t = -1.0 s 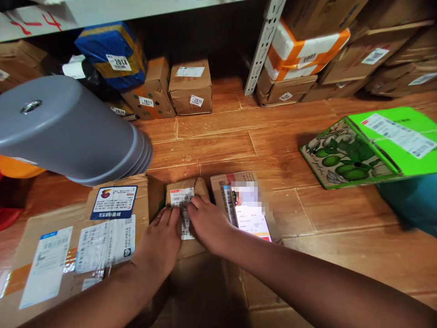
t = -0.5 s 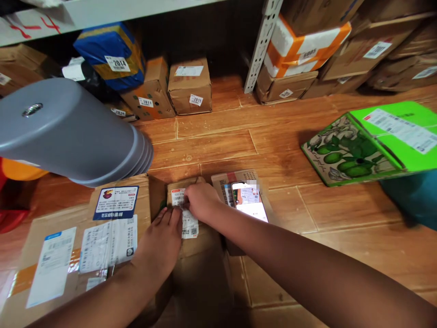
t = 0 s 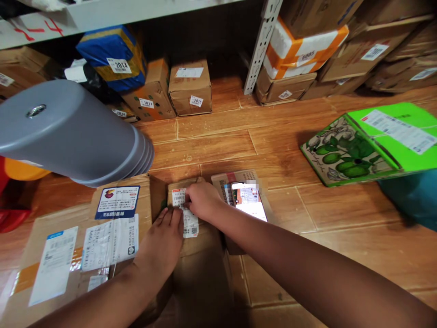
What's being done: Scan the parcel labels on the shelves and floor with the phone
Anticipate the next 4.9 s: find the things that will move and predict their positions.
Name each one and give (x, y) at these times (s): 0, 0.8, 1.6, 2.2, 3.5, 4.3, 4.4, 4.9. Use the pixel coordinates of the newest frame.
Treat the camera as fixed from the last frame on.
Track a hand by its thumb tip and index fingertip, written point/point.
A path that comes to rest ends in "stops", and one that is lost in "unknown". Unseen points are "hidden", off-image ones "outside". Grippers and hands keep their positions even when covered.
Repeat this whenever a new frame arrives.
left hand: (170, 227)/(180, 212) (170, 230)/(181, 222) (168, 235)/(182, 221) (168, 234)/(183, 219) (169, 233)/(183, 222) (170, 233)/(183, 220) stops
right hand: (187, 203)/(189, 201) (209, 213)/(204, 205) (259, 254)/(252, 234) (256, 253)/(260, 218) (267, 254)/(260, 228) (267, 256)/(257, 236) (264, 256)/(254, 236) (257, 251)/(249, 228)

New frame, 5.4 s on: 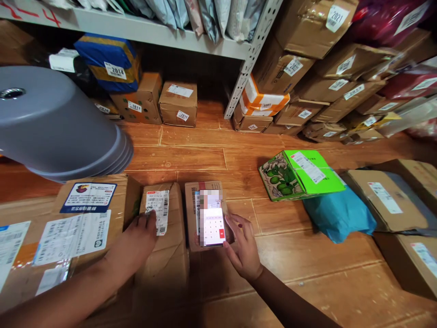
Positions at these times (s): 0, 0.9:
left hand: (140, 229)/(154, 217) (141, 240)/(154, 224)

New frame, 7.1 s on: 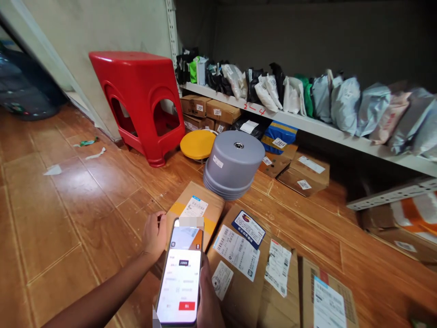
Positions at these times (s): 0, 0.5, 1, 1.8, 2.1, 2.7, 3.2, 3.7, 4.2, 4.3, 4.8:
smartphone: hidden hidden (187, 260) (192, 265) (198, 269) (226, 273) (238, 288) (248, 296) (251, 296) (251, 296) (255, 298)

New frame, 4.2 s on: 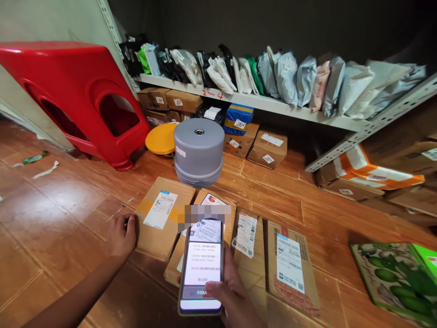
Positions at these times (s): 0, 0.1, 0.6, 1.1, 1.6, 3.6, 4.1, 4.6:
smartphone: (203, 265) (204, 265) (204, 265) (203, 266) (202, 266) (196, 270) stops
right hand: (205, 284)/(210, 238) (206, 285)/(211, 238) (207, 282)/(210, 239) (205, 285)/(209, 239) (203, 289)/(207, 238) (203, 309)/(199, 245) (198, 290)/(199, 248) (199, 292)/(202, 248)

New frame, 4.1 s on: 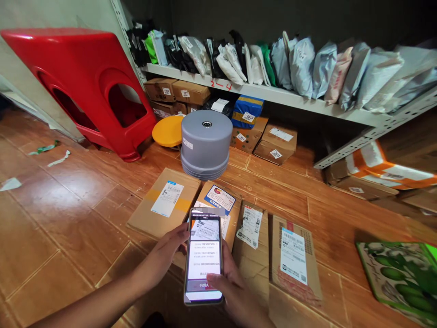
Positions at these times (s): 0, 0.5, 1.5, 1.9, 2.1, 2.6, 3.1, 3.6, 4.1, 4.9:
right hand: (207, 272)/(207, 235) (207, 275)/(209, 236) (195, 297)/(207, 237) (194, 294)/(207, 237) (196, 293)/(206, 238) (196, 296)/(206, 238) (196, 295)/(205, 239) (203, 287)/(209, 239) (208, 267)/(216, 237) (207, 266)/(208, 237)

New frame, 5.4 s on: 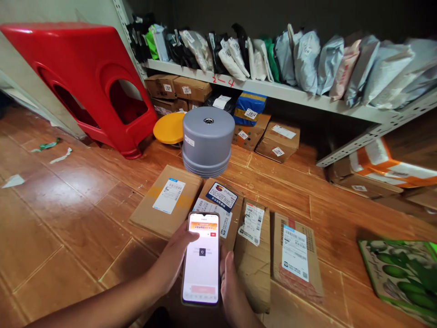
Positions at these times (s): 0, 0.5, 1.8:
left hand: (202, 232)/(205, 224) (193, 250)/(203, 226) (197, 241)/(204, 225)

